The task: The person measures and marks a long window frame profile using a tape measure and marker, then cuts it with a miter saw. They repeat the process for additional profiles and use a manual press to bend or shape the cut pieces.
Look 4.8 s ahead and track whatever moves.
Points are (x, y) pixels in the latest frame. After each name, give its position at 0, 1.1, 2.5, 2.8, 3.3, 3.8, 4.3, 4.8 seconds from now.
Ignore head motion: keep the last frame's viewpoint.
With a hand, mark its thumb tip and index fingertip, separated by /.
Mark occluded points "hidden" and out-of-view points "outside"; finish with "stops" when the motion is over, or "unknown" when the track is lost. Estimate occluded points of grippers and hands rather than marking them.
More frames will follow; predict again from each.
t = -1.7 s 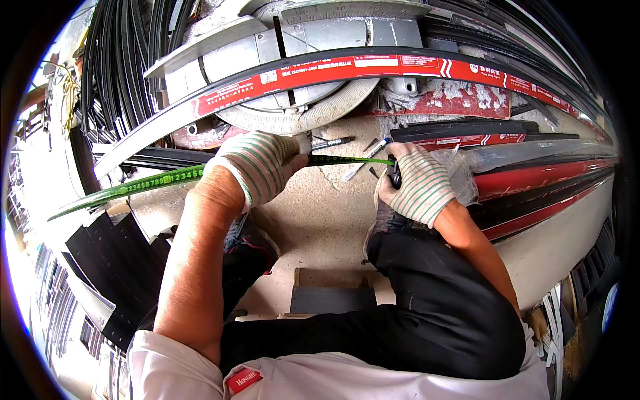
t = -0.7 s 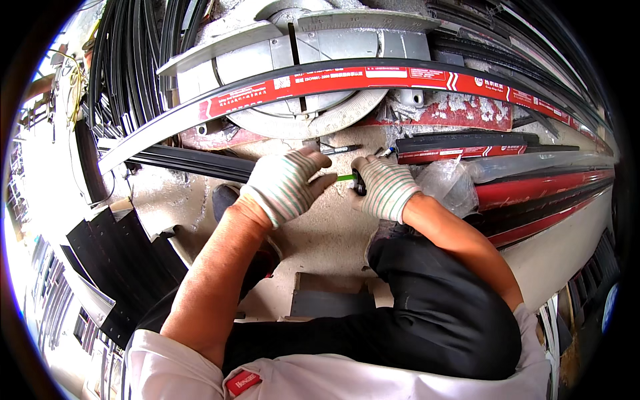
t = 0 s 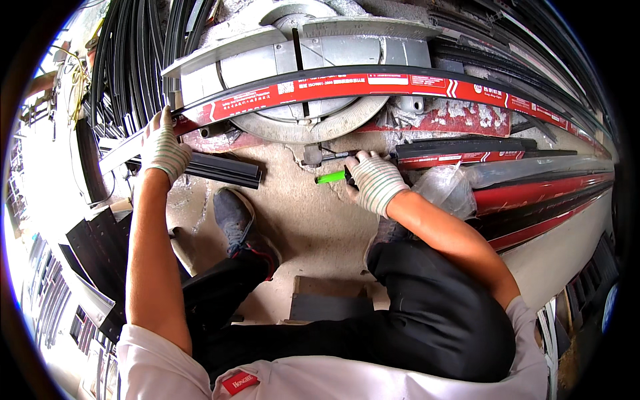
long window profile with red film: (380, 80) (369, 83) (353, 56) stops
left hand: (177, 147)/(165, 106) (174, 128)/(174, 113) (158, 109)/(160, 94) (159, 109)/(159, 94) (167, 104)/(170, 87) (167, 102)/(173, 86) (180, 98)/(182, 80) (179, 100)/(183, 82)
right hand: (350, 185)/(357, 167) (472, 97)/(468, 71) (461, 69)/(453, 47) stops

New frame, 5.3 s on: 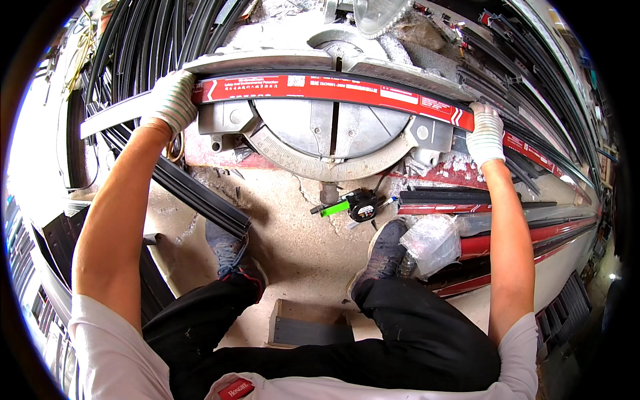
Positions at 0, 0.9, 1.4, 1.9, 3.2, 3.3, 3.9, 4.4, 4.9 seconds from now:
long window profile with red film: (376, 92) (385, 93) (381, 91) (361, 88) (334, 84) stops
miter saw head with blue handle: (380, 15) (380, 15) (393, 11) (432, 2) (346, 100) (355, 103) (370, 104) (357, 102) (358, 91)
right hand: (470, 125)/(471, 103) (501, 123)/(510, 90) unknown

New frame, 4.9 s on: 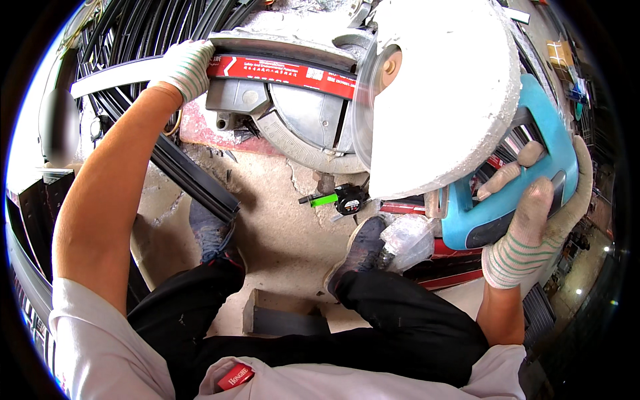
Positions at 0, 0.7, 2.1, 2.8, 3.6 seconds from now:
long window profile with red film: (340, 83) (340, 82) (341, 84) (343, 82) (362, 87)
miter saw head with blue handle: (448, 105) (442, 107) (440, 109) (436, 109) (426, 123)
right hand: (544, 186)/(570, 132) (526, 202)/(574, 153) (521, 199)/(567, 151) (518, 194)/(565, 154) (502, 192)/(555, 158)

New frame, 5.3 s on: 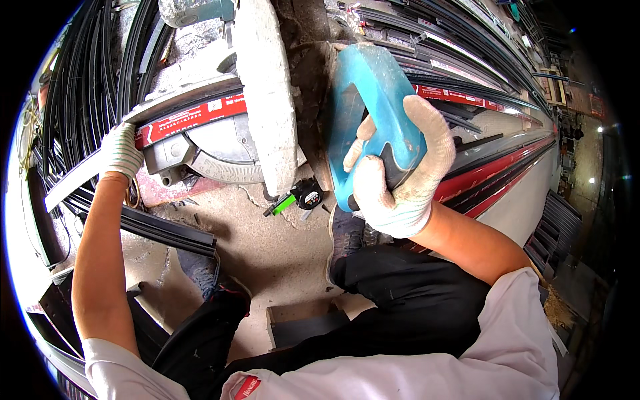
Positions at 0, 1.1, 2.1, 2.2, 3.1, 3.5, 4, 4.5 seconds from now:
long window profile with red film: (238, 103) outside stops
short window profile with red film: hidden (142, 137) (95, 226) (100, 227) outside outside outside outside
miter saw head with blue handle: (295, 105) (301, 57) outside outside stops
left hand: (130, 142)/(135, 124) (123, 152)/(126, 136) (97, 218)/(99, 220) (98, 231)/(99, 222) outside outside outside outside

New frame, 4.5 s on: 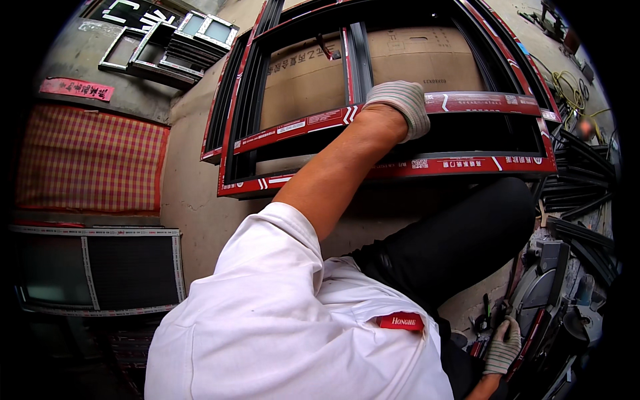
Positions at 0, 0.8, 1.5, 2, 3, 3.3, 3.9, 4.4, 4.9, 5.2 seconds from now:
short window profile with red film: (395, 107) (391, 113) (407, 106) (407, 110) (402, 101) (427, 53) (610, 243) (550, 288) (553, 268) (551, 264)
left hand: (414, 117)/(410, 110) (408, 124)/(404, 116) (401, 117)/(397, 105) (398, 123)/(397, 108) (389, 114)/(393, 103) (411, 76)/(421, 68) unknown
right hand: (508, 323)/(508, 318) (506, 324)/(506, 320) (499, 325)/(501, 322) (497, 328)/(502, 324) (499, 328)/(503, 327) (499, 336)/(500, 338) (484, 365)/(483, 365) (453, 372)/(450, 373) (474, 298)/(478, 299) (491, 248)/(502, 253)

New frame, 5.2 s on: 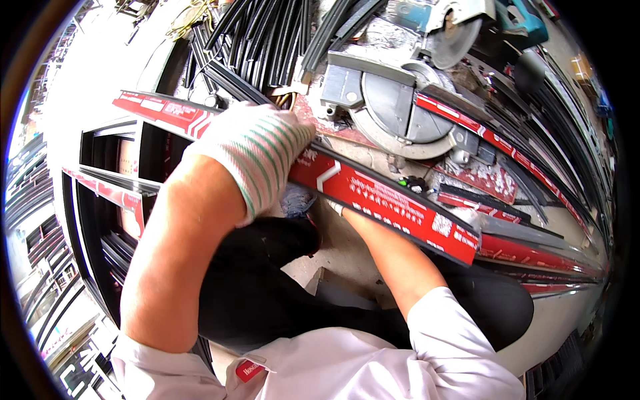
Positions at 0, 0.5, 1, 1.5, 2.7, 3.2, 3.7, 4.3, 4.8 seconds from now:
short window profile with red film: (290, 160) (262, 148) (295, 62) hidden hidden hidden hidden hidden hidden
black grooved window profile: (245, 92) (266, 63) hidden hidden hidden hidden hidden hidden hidden
left hand: (282, 158)/(296, 141) (296, 162)/(301, 144) (327, 69)/(330, 47) unknown
right hand: (321, 175)/(334, 156) (310, 168)/(320, 146) (334, 211)/(336, 198) unknown

